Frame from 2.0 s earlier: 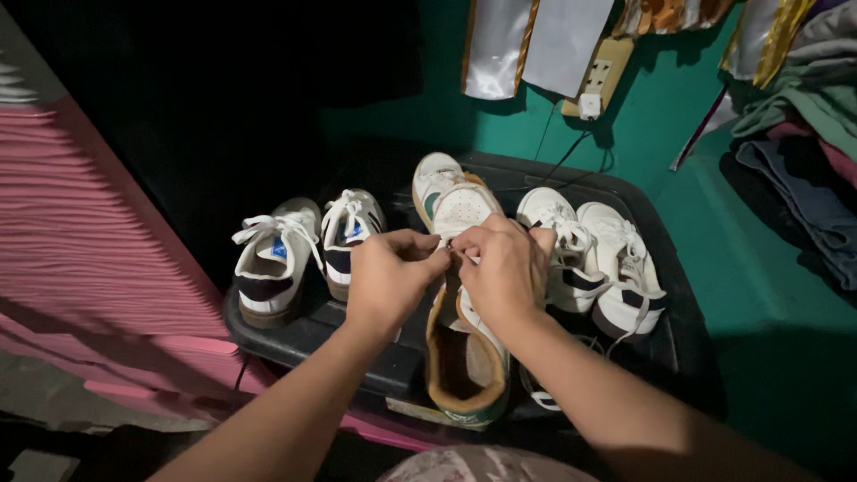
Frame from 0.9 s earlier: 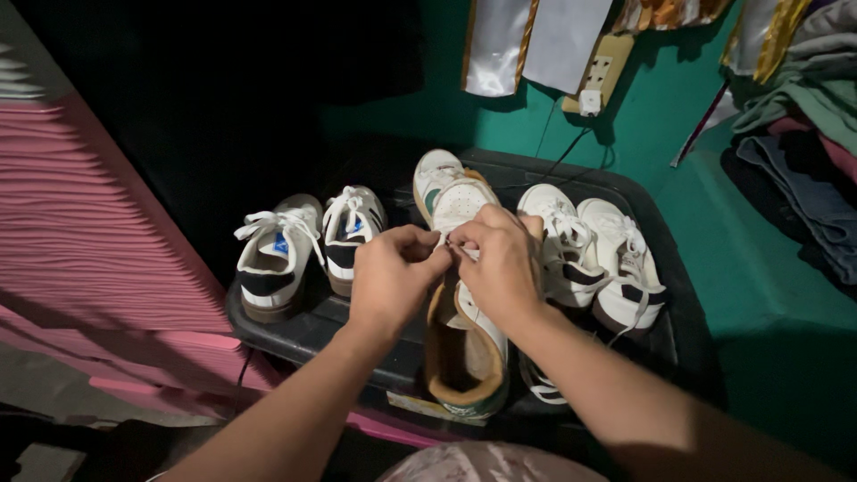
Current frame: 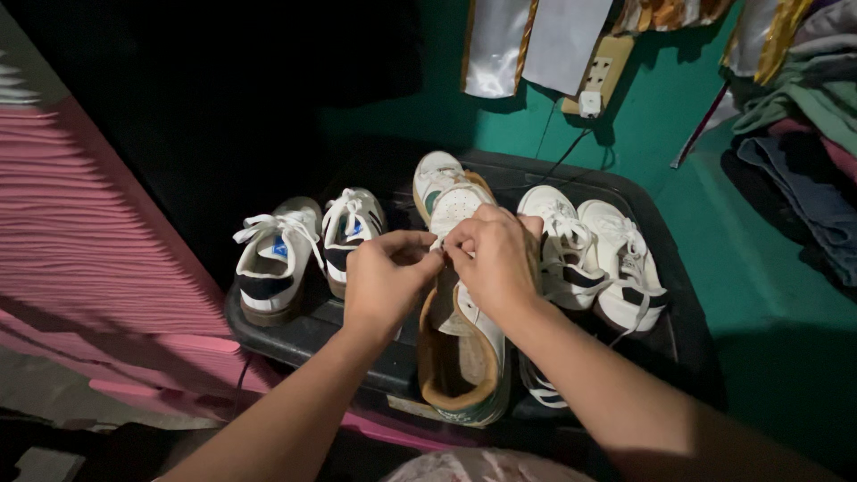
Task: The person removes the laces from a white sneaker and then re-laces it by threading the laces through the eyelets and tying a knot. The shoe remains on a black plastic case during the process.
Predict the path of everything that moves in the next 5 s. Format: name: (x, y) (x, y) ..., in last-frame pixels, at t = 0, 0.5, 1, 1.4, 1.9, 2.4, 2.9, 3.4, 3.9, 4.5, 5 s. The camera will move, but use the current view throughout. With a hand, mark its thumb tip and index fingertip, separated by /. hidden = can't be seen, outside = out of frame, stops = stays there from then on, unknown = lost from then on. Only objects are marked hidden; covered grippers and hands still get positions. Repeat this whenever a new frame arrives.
white and green sneaker with tan lining: (463, 308) (469, 308) (471, 305) (475, 303) (477, 305) (470, 316) (470, 316) (470, 316) (470, 316) (468, 320) (462, 331)
white shoelace: (442, 245) (448, 245) (426, 251) (434, 235) (474, 242) (471, 242) (471, 252) (490, 214) (483, 212) (465, 252) (445, 266)
left hand: (437, 254)/(429, 241) (426, 224)/(422, 230) (317, 192)/(316, 181) (373, 225)/(384, 219) (447, 235)/(439, 251) (375, 200)/(364, 232) (354, 178)/(360, 200) (508, 238)/(494, 248) (386, 224)/(399, 252) (439, 258)/(428, 246) (408, 254)/(421, 269)
right hand: (451, 247)/(452, 249) (463, 274)/(473, 243) (467, 271)/(510, 242) (476, 269)/(508, 274) (475, 254)/(494, 270) (517, 245)/(522, 280) (689, 99)/(682, 155) (508, 190)/(520, 234) (726, 160)/(726, 205) (457, 267)/(503, 287) (468, 284)/(493, 290)

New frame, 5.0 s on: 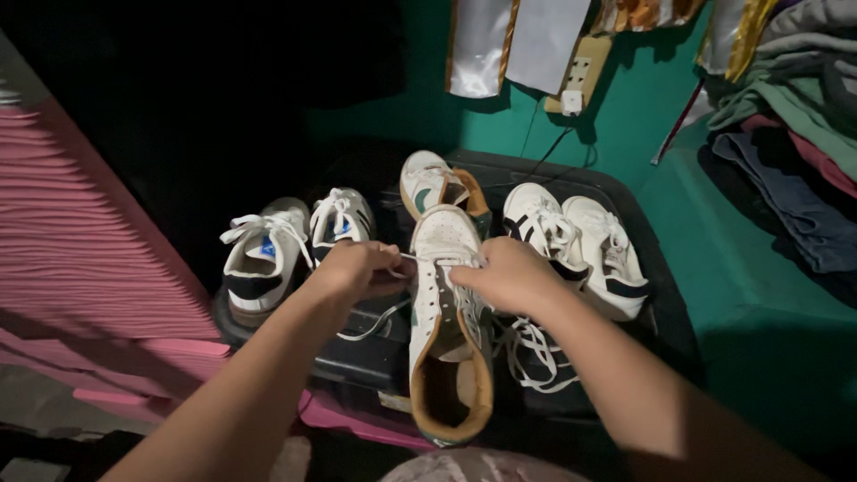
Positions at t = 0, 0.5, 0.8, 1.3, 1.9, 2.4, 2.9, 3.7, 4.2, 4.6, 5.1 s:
white and green sneaker with tan lining: (449, 321) (441, 347) (441, 347) (441, 347) (441, 347) (441, 347) (441, 347) (441, 347) (438, 308) (472, 256) (477, 255)
white shoelace: (431, 260) (434, 280) (437, 277) (486, 211) (461, 198) (459, 197) (526, 229) (465, 283) (441, 243) (480, 204) (564, 145)
left hand: (395, 248)/(408, 263) (290, 192)/(288, 212) (392, 185)/(385, 214) (422, 116)/(425, 161) (423, 254)/(428, 270) (435, 253)/(433, 266) (382, 244)/(426, 234) (394, 276)/(371, 276) (427, 250)/(387, 280) (484, 264)/(431, 219) (432, 238)/(363, 220)
right hand: (453, 276)/(478, 282) (591, 192)/(594, 213) (491, 230)/(485, 214) (474, 176)/(477, 188) (465, 156)/(455, 176) (473, 145)/(463, 162) (535, 198)/(522, 193) (474, 262)/(498, 269) (462, 292)/(476, 288) (491, 268)/(520, 240) outside/(673, 9)

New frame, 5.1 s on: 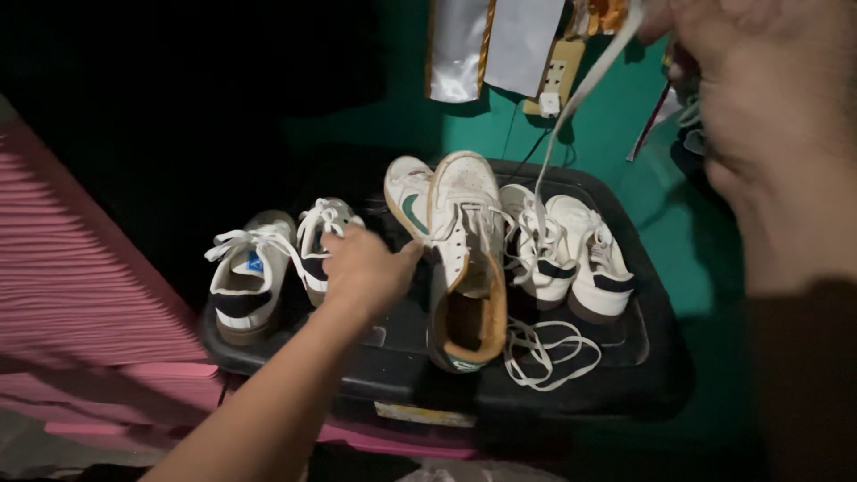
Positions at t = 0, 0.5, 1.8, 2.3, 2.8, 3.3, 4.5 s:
white and green sneaker with tan lining: (466, 261) (477, 239) (425, 261) (425, 261) (470, 256) (455, 262) (461, 261)
white shoelace: (549, 150) (491, 193) (540, 197) (582, 240) (476, 216) (451, 220) (416, 205)
left hand: (420, 247)/(349, 232) (451, 234)/(416, 247) (514, 219)/(514, 238) (494, 266)/(500, 255) (473, 250)/(443, 210) (461, 232)/(433, 236) (321, 176)/(325, 181)
right hand: outside/(649, 16) (527, 233)/(522, 197) (555, 170)/(562, 201) (710, 85)/(731, 128) (498, 213)/(488, 199) (462, 226)/(462, 218) (468, 247)/(466, 215)

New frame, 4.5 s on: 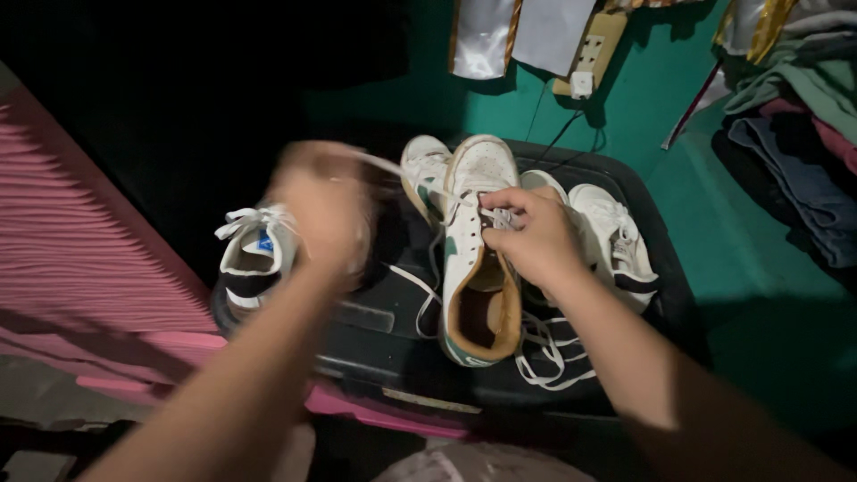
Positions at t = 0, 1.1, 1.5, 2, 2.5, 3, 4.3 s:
white shoelace: (435, 189) (429, 219) (497, 206) (465, 210) (485, 205) (455, 209) (486, 197)
left hand: (338, 156)/(342, 161) (305, 239)/(289, 228) (472, 215)/(469, 202) (445, 234)/(435, 228) (467, 219)/(452, 214) (414, 220)/(399, 220) (463, 191)/(451, 209)
right hand: (488, 237)/(487, 203) (487, 237)/(524, 195) (487, 235)/(542, 195) (484, 235)/(525, 228) (485, 236)/(520, 232) (495, 231)/(526, 230) (493, 232)/(517, 217)

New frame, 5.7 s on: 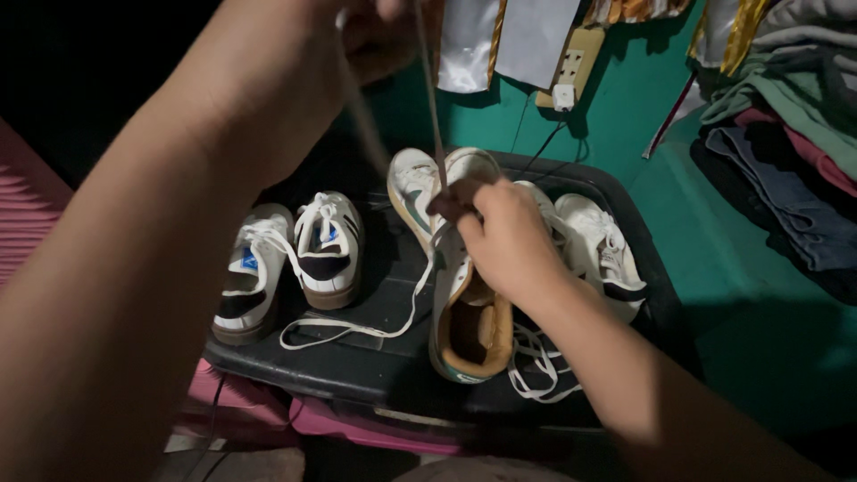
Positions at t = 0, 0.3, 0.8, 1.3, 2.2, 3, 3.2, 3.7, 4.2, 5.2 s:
white shoelace: (441, 167) (460, 223) (448, 204) (515, 172) (523, 187) (486, 181) (484, 187) (485, 209) (476, 207) (497, 208)
left hand: outside/(418, 39) (429, 141)/(424, 149) (449, 206)/(460, 212) (490, 125)/(485, 161) (493, 176)/(472, 203) (467, 157)/(448, 202) (444, 173)/(440, 208) (480, 184)/(463, 217) (484, 177)/(462, 216) (492, 192)/(474, 218)
right hand: (461, 215)/(451, 201) (460, 208)/(455, 191) (495, 133)/(464, 136) (603, 127)/(571, 143) (606, 132)/(583, 139) (512, 175)/(503, 216) (523, 182)/(515, 218) (486, 189)/(499, 245) (489, 202)/(469, 231) (518, 211)/(510, 234)

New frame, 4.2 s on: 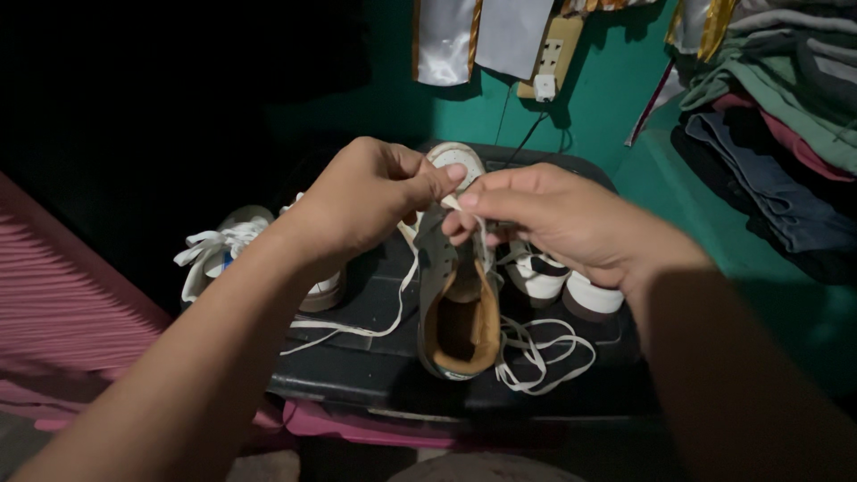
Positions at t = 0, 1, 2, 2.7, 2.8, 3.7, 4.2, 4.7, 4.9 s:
white shoelace: (455, 205) (477, 205) (458, 206) (475, 216) (469, 219) (476, 219) (473, 214) (478, 213) (474, 205)
left hand: (461, 174)/(442, 214) (471, 189)/(455, 215) (396, 180)/(377, 176) (472, 210)/(452, 244) (463, 222)/(446, 250) (461, 213)/(451, 209) (466, 218)/(457, 221) stops
right hand: (468, 199)/(450, 229) (499, 207)/(492, 230) (500, 190)/(508, 230) (484, 216)/(482, 237) (478, 213)/(480, 237) (481, 242)/(493, 225) (497, 230)/(498, 221) (489, 230)/(493, 219) (484, 211)/(486, 221)

